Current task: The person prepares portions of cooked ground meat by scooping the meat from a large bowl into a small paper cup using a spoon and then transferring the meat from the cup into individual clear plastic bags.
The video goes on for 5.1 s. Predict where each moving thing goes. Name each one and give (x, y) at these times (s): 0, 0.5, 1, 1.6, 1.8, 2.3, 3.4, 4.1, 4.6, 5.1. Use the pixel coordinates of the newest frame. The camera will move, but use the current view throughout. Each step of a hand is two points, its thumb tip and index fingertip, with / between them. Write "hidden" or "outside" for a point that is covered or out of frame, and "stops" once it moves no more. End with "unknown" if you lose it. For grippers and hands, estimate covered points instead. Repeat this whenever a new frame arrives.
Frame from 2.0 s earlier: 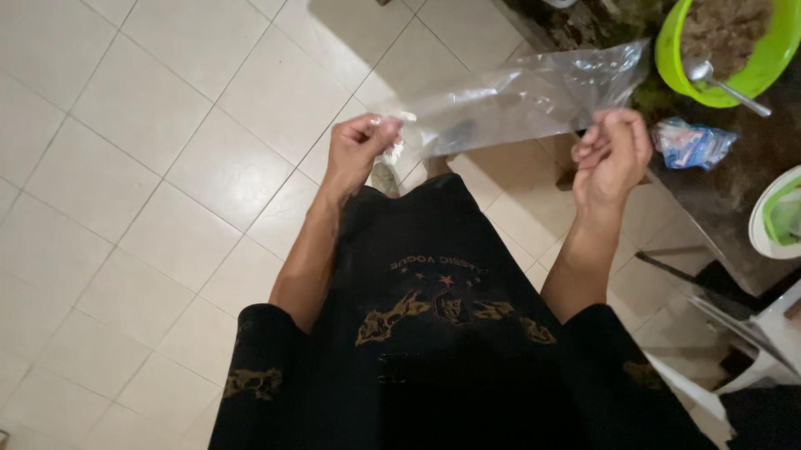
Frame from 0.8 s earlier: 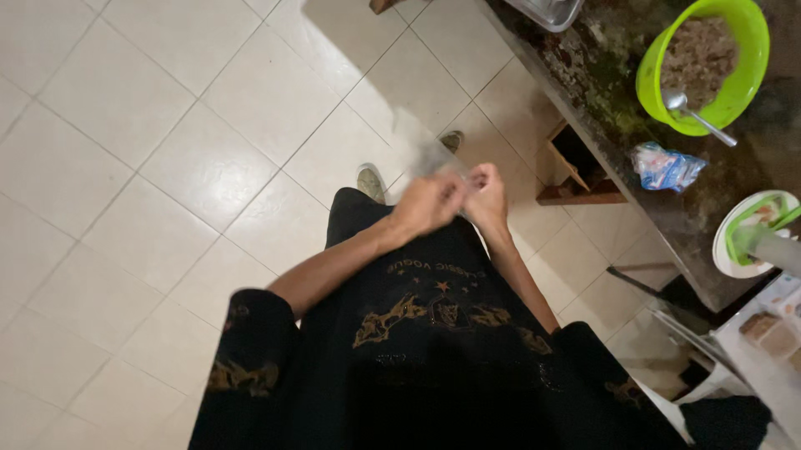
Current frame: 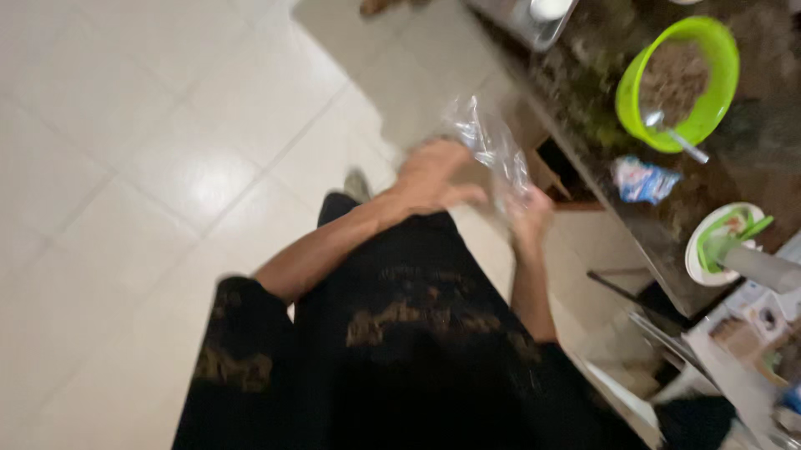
clear plastic bag: (492, 150) (441, 169) (414, 150) (420, 170) (419, 173) (416, 165) outside hidden hidden hidden
blue packet of plastic bags: (643, 180) (643, 180) (643, 180) (643, 180) (643, 180) (643, 180) (643, 180) (643, 180) (643, 180) (698, 243)
left hand: (474, 187)/(460, 155) (434, 189)/(430, 169) (411, 177)/(409, 170) (402, 174)/(404, 162) (409, 183)/(408, 179) (400, 166)/(387, 175) outside outside (559, 211)/(577, 210) (581, 234)/(583, 231)
right hand: (500, 195)/(507, 197) (454, 190)/(464, 190) (427, 188)/(428, 187) (433, 179)/(438, 181) (433, 177)/(435, 180) (431, 173)/(442, 182) (496, 167)/(509, 153) (520, 239)/(530, 238) (551, 236)/(585, 241) (569, 226)/(577, 225)

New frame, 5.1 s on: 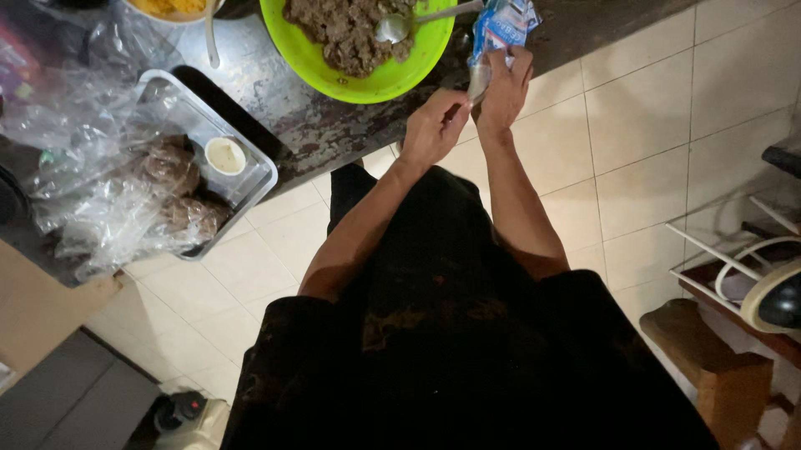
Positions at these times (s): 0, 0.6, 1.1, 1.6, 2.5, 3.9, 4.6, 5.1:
clear plastic bag: (478, 85) (382, 165) (313, 247) (300, 256) (315, 233) (332, 212) (299, 209) (315, 198)
blue packet of plastic bags: (504, 27) (472, 40) outside stops
left hand: (468, 107)/(466, 101) (348, 164)/(349, 162) (280, 227)/(286, 230) (264, 267)/(275, 256) (301, 246)/(296, 235) (316, 224)/(326, 224) (296, 227)/(272, 226) (313, 210)/(305, 213)
right hand: (483, 65)/(486, 54) (476, 118)/(488, 56) (365, 171)/(364, 161) (320, 202)/(322, 208) (327, 202)/(339, 199) (343, 194)/(338, 182) (340, 187)/(344, 182) (334, 195)/(333, 186)

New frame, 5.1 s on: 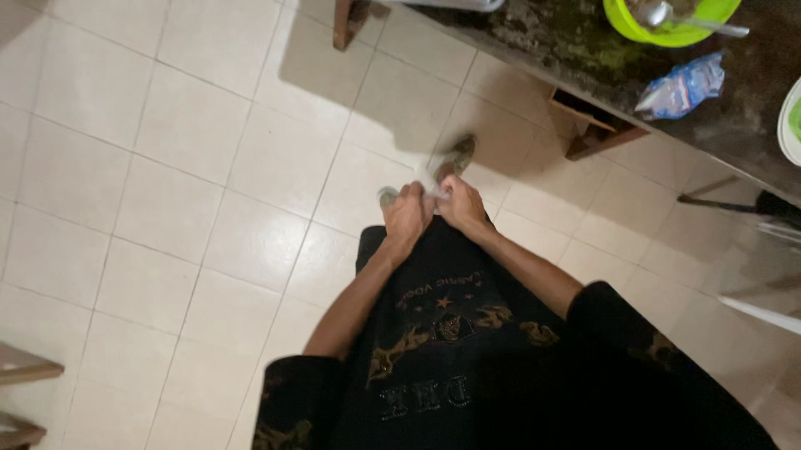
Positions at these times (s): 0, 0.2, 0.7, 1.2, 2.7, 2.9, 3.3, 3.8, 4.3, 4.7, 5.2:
clear plastic bag: (432, 188) (436, 170) (432, 193) (430, 188) hidden hidden hidden hidden hidden hidden hidden
small paper cup: hidden hidden hidden hidden (391, 45) (391, 45) (419, 69) (427, 126) (459, 161) (465, 158) (457, 159)
metal spoon: (692, 21) (692, 21) (692, 21) (692, 21) (692, 21) (692, 21) (692, 21) (602, 125) (596, 112) (592, 89) (593, 117)
left hand: (429, 195)/(421, 191) (426, 199)/(424, 191) (420, 202)/(421, 199) (417, 191)/(415, 192) (369, 109)/(360, 101) (396, 97)/(364, 57) (426, 96)/(404, 48) (446, 139)/(403, 112) (475, 173)/(438, 148) (480, 174)/(444, 146) (474, 167)/(438, 145)

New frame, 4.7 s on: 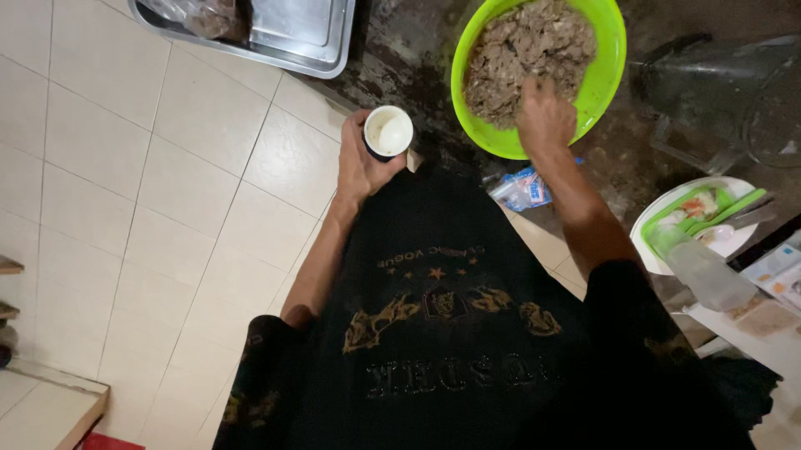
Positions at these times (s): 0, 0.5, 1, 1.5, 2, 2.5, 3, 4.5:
small paper cup: (388, 131) (379, 131) (383, 124) (387, 121) (386, 123) (375, 126) (377, 129) (450, 118)
metal spoon: (532, 77) (529, 108) (573, 58) (581, 50) (569, 50) (533, 94) (520, 71) (476, 144)
left hand: (404, 152)/(369, 114) (398, 143)/(360, 112) (401, 141)/(365, 108) (403, 141)/(369, 105) (402, 142)/(368, 104) (394, 144)/(358, 106) (393, 154)/(357, 109) (450, 146)/(442, 88)
right hand: (532, 100)/(536, 82) (548, 136)/(549, 127) (559, 94)/(562, 83) (576, 88)/(585, 65) (584, 87)/(581, 81) (553, 117)/(548, 109) (539, 85)/(532, 84) (528, 154)/(516, 141)

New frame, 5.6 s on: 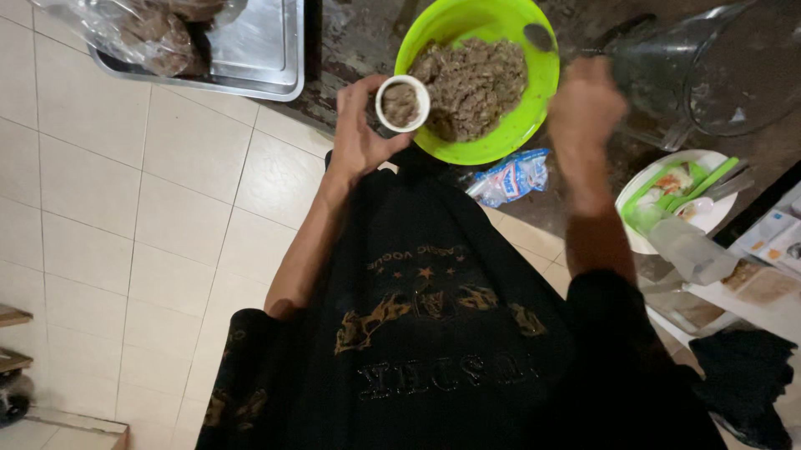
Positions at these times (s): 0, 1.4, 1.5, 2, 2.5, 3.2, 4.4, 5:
small paper cup: (402, 104) (470, 94) (471, 102) (474, 120) (468, 132) (455, 120) (394, 120) (391, 115)
metal spoon: (559, 48) (516, 109) (504, 118) (507, 113) (520, 115) (502, 105) (515, 73) (514, 83)
left hand: (414, 134)/(385, 81) (470, 131)/(458, 64) (469, 139)/(462, 74) (464, 154)/(469, 90) (455, 170)/(475, 107) (451, 153)/(453, 93) (407, 146)/(380, 98) (401, 140)/(377, 94)
right hand: (565, 87)/(564, 81) (564, 143)/(558, 123) (564, 145)/(558, 125) (571, 118)/(558, 110) (579, 113)/(562, 101) (571, 108)/(556, 110) (539, 79)/(543, 78) (540, 101)/(545, 97)

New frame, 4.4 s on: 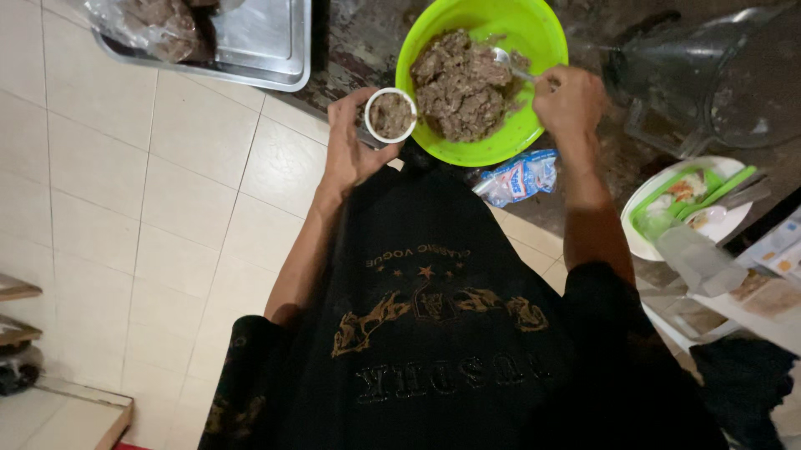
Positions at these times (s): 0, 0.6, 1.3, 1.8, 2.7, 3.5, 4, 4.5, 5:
small paper cup: (390, 115) (387, 110) (384, 116) (442, 90) (468, 97) (465, 122) (451, 111) (444, 124) (439, 113)
metal spoon: (517, 70) (515, 81) (503, 69) (556, 104) (513, 116) (527, 127) (517, 119) (516, 104) (501, 121)
left hand: (403, 142)/(377, 93) (397, 137)/(374, 88) (395, 141)/(366, 93) (452, 131)/(419, 65) (474, 142)/(456, 68) (457, 163)/(461, 88) (454, 148)/(443, 80) (439, 153)/(436, 97) (444, 141)/(427, 82)
right hand: (540, 77)/(545, 75) (540, 100)/(546, 96) (527, 76)/(529, 73) (555, 140)/(562, 132) (588, 145)/(577, 133) (592, 134)/(590, 131) (564, 132)/(563, 130) (561, 127)/(564, 122) (532, 156)/(529, 151)

